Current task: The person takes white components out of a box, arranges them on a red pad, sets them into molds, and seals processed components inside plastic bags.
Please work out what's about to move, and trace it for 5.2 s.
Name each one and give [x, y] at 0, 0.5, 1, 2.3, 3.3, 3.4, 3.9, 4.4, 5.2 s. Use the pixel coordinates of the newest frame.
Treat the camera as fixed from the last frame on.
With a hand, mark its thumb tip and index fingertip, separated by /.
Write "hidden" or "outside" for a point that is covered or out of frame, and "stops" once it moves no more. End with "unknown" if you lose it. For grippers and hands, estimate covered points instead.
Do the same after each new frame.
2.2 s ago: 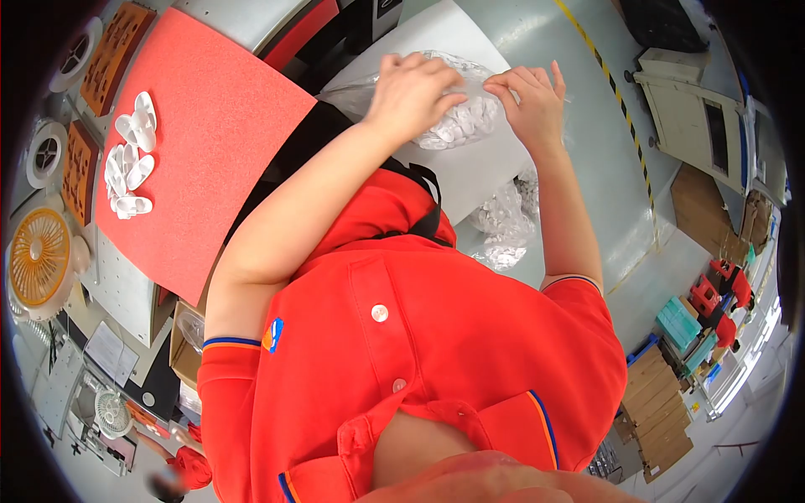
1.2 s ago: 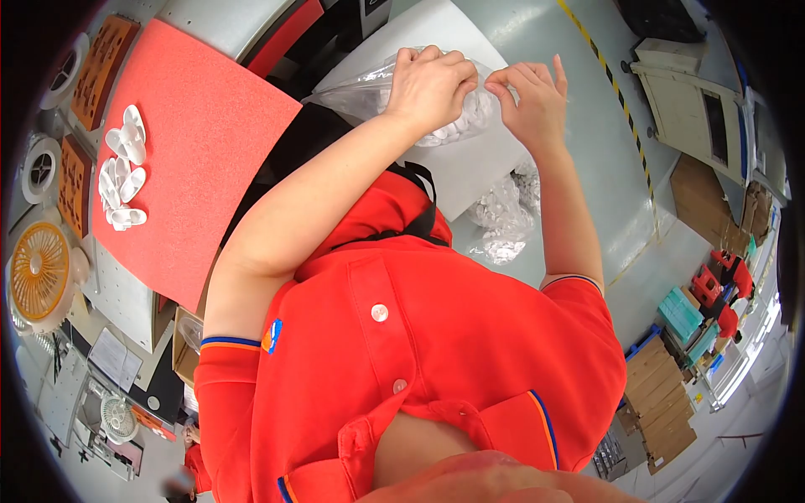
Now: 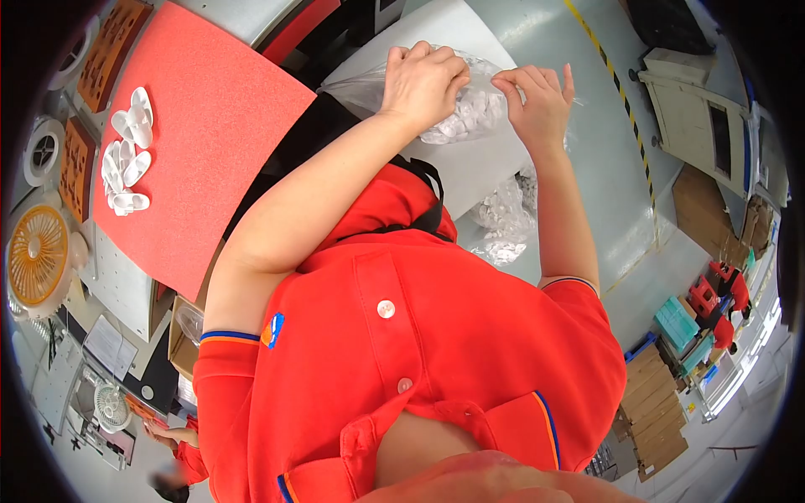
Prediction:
clear bag filled with white components: [463, 106] [455, 107] [446, 105] [428, 101] [454, 104] [455, 104] [454, 110] [532, 160] [548, 191]
left hand: [464, 80]/[459, 78] [444, 76]/[440, 76] [433, 79]/[430, 80] [388, 82]/[382, 79] [369, 93]/[369, 88] [361, 98]/[356, 94] [353, 94]/[347, 95] [406, 122]/[400, 117] [390, 145]/[386, 139]
right hand: [497, 79]/[500, 82] [475, 79]/[481, 79] [472, 76]/[479, 79] [440, 77]/[447, 75] [509, 103]/[511, 100] [526, 117]/[525, 114] [498, 115]/[502, 103] [632, 197]/[625, 189] [546, 206]/[541, 204]

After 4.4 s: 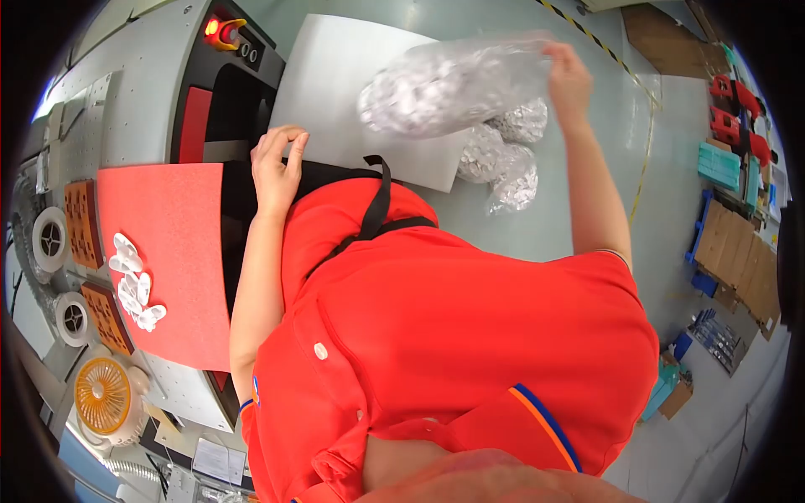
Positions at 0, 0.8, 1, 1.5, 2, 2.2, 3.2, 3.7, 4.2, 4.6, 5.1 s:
clear bag filled with white components: [440, 88] [505, 110] [501, 106] hidden hidden hidden hidden hidden [483, 142] stops
empty clear plastic bag: hidden hidden hidden [305, 393] [305, 393] [311, 389] outside [77, 280] [368, 55] [368, 87] [342, 113]
left hand: [304, 136]/[299, 135] [319, 161]/[315, 159] [317, 160]/[313, 159] [290, 206]/[294, 200] [339, 431]/[334, 424] [339, 406]/[348, 400] outside [126, 483]/[101, 460] [316, 98]/[327, 98] [294, 124]/[309, 122] [344, 131]/[343, 115]
right hand: [553, 49]/[542, 47] [511, 124]/[507, 126] [525, 120]/[522, 119] [355, 7]/outside [82, 359]/[87, 367] [134, 381]/[140, 401] [232, 500]/[240, 472] unknown

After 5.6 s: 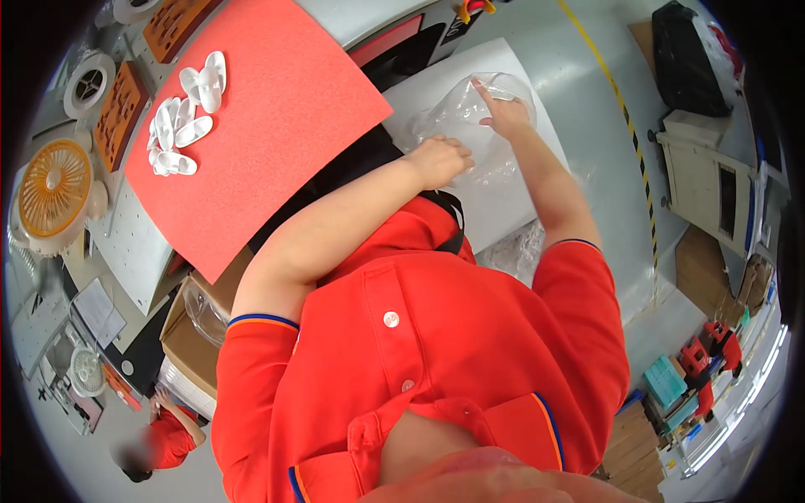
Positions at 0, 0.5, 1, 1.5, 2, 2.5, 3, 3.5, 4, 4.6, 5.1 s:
empty clear plastic bag: [472, 126] [469, 109] [419, 150] stops
white oval plastic component: hidden hidden hidden [177, 161] [137, 150] [140, 146] [105, 119] stops
white oval plastic component: hidden hidden hidden [205, 76] [199, 39] [186, 58] [111, 104] [116, 98] stops
left hand: [458, 173]/[464, 164] [396, 181]/[406, 161] [294, 248]/[309, 220] [171, 182]/[171, 171] [128, 164]/[124, 159] [133, 161]/[129, 155] [102, 138]/[101, 124] stops
right hand: [480, 120]/[472, 82] [464, 117]/[468, 98] [505, 54]/[510, 39] [200, 100]/[212, 62] [193, 55]/[194, 44] [188, 68]/[180, 68] [117, 98]/[108, 102] [114, 97]/[108, 97] [112, 98]/[105, 95] [120, 103]/[108, 110] unknown

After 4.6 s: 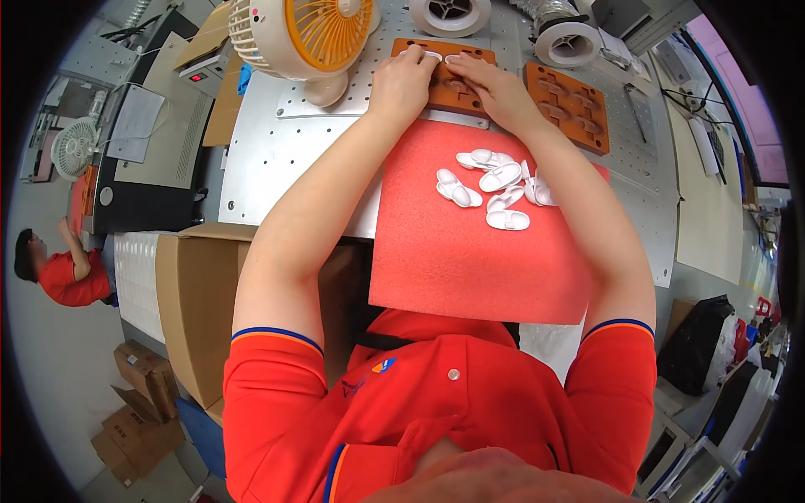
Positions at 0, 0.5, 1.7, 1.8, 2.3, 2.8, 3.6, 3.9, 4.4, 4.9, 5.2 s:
white oval plastic component: hidden hidden [456, 173] [486, 145] [561, 88] [551, 85] stops
white oval plastic component: hidden [573, 240] [576, 186] [594, 171] [580, 97] stops
white oval plastic component: hidden hidden hidden hidden hidden hidden hidden [472, 186] [448, 149] [435, 80] [421, 78]
white oval plastic component: hidden hidden [541, 177] [541, 177] [541, 177] [540, 187] [549, 174] [550, 173] [553, 172] [551, 103] [544, 106]
left hand: [425, 71]/[432, 60] [423, 75]/[436, 61] [457, 178]/[453, 167] [492, 153]/[483, 151] [547, 102]/[556, 94] [467, 151]/[485, 140] [463, 176]/[469, 169] [488, 207]/[466, 180] [439, 160]/[446, 147] [422, 97]/[438, 87] [415, 98]/[436, 80]
right hand: [467, 78]/[452, 62] outside [579, 198]/[577, 187] [596, 179]/[594, 169] [584, 114]/[587, 100] [560, 191]/[550, 181] [558, 188]/[557, 179] [559, 187]/[559, 178] [561, 187]/[561, 178] [565, 122]/[559, 111] [569, 132]/[556, 113]

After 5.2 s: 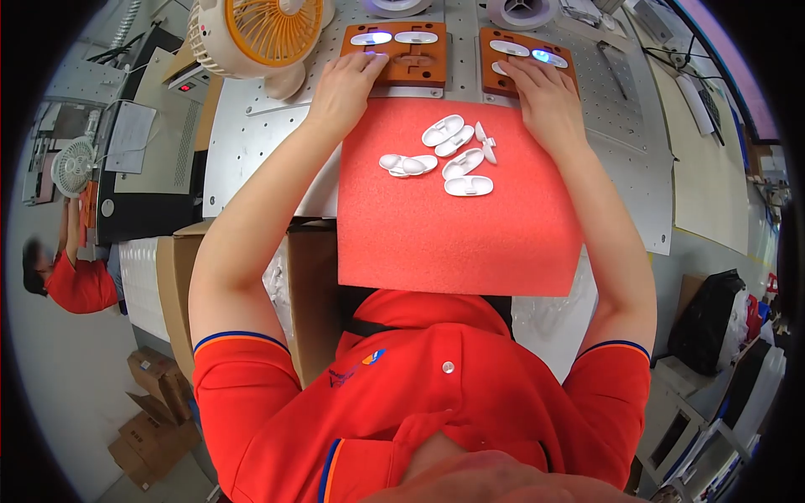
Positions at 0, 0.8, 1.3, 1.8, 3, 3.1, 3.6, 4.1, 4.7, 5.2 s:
white oval plastic component: [454, 141] [426, 57] [424, 59] [414, 59] stops
white oval plastic component: [485, 143] [515, 115] [549, 79] stops
small pile of white oval components: [444, 161] [444, 161] [444, 161] [451, 171] [434, 137] stops
handful of white oval components: hidden hidden hidden hidden hidden hidden [302, 263] [301, 257] [294, 267] [269, 287]
left hand: [365, 78]/[383, 58] [417, 75]/[430, 58] [410, 79]/[429, 59] [443, 186]/[458, 125] [302, 282]/[288, 247] [299, 285]/[283, 246] [308, 286]/[300, 254] [320, 280]/[312, 248] [301, 281]/[296, 262] [283, 297]/[275, 281]
right hand: [528, 89]/[510, 71] [527, 120]/[515, 107] [565, 98]/[549, 79] [450, 169]/[447, 124] [467, 136]/[452, 127] [465, 137]/[449, 128] [463, 138]/[446, 130] [462, 140]/[444, 134] stops

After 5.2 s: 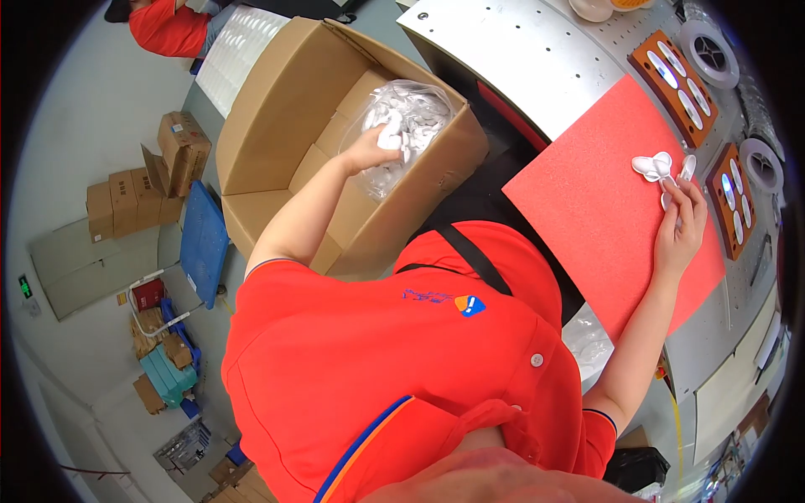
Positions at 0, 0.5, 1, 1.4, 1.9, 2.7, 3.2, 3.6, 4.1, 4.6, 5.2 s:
white oval plastic component: [662, 69] [662, 69] [662, 69] [662, 69] [662, 69] [662, 69] [662, 69] [662, 69] [676, 62] [693, 100] [686, 111]
white oval plastic component: [689, 109] [689, 109] [689, 109] [689, 109] [689, 109] [689, 109] [689, 109] [689, 109] [689, 109] [705, 103] [697, 115]
white oval plastic component: [736, 176] [736, 176] [736, 176] [736, 176] [736, 176] [736, 176] [736, 176] [736, 176] [731, 169] [739, 200] [732, 216]
white oval plastic component: [746, 210] [746, 210] [746, 210] [746, 210] [746, 210] [746, 210] [746, 210] [746, 210] [747, 210] [747, 209] [737, 224]
white oval plastic component: [672, 58] [672, 58] [672, 58] [672, 58] [672, 58] [672, 58] [672, 58] [672, 58] [682, 65] [703, 105] [697, 120]
white oval plastic component: [728, 191] [728, 191] [728, 191] [728, 191] [728, 191] [728, 191] [728, 191] [728, 191] [734, 182] [740, 205] [732, 220]
small pile of white oval components: [663, 171] [663, 171] [669, 233] hidden hidden hidden hidden hidden hidden hidden hidden
handful of white oval components: [391, 133] [469, 85] [673, 186] [658, 191] [661, 194] [665, 202] stops
left hand: [400, 154]/[401, 134] [485, 122]/[508, 87] [658, 235]/[684, 234] [654, 226]/[703, 192] [662, 222]/[699, 179] [669, 216]/[696, 190] [669, 215]/[694, 188] [676, 157]/[694, 148] [673, 62]/[684, 68] [697, 100]/[708, 102] [687, 107]/[705, 113]
right hand: [675, 200]/[669, 183] [689, 208]/[698, 190] [663, 242]/[704, 221] [663, 207]/[702, 185] [648, 219]/[682, 188] [696, 236]/[696, 200] [696, 233]/[696, 202] [706, 238]/[708, 221] [737, 191]/[737, 183] [746, 217]/[748, 204] [737, 236]/[741, 223]

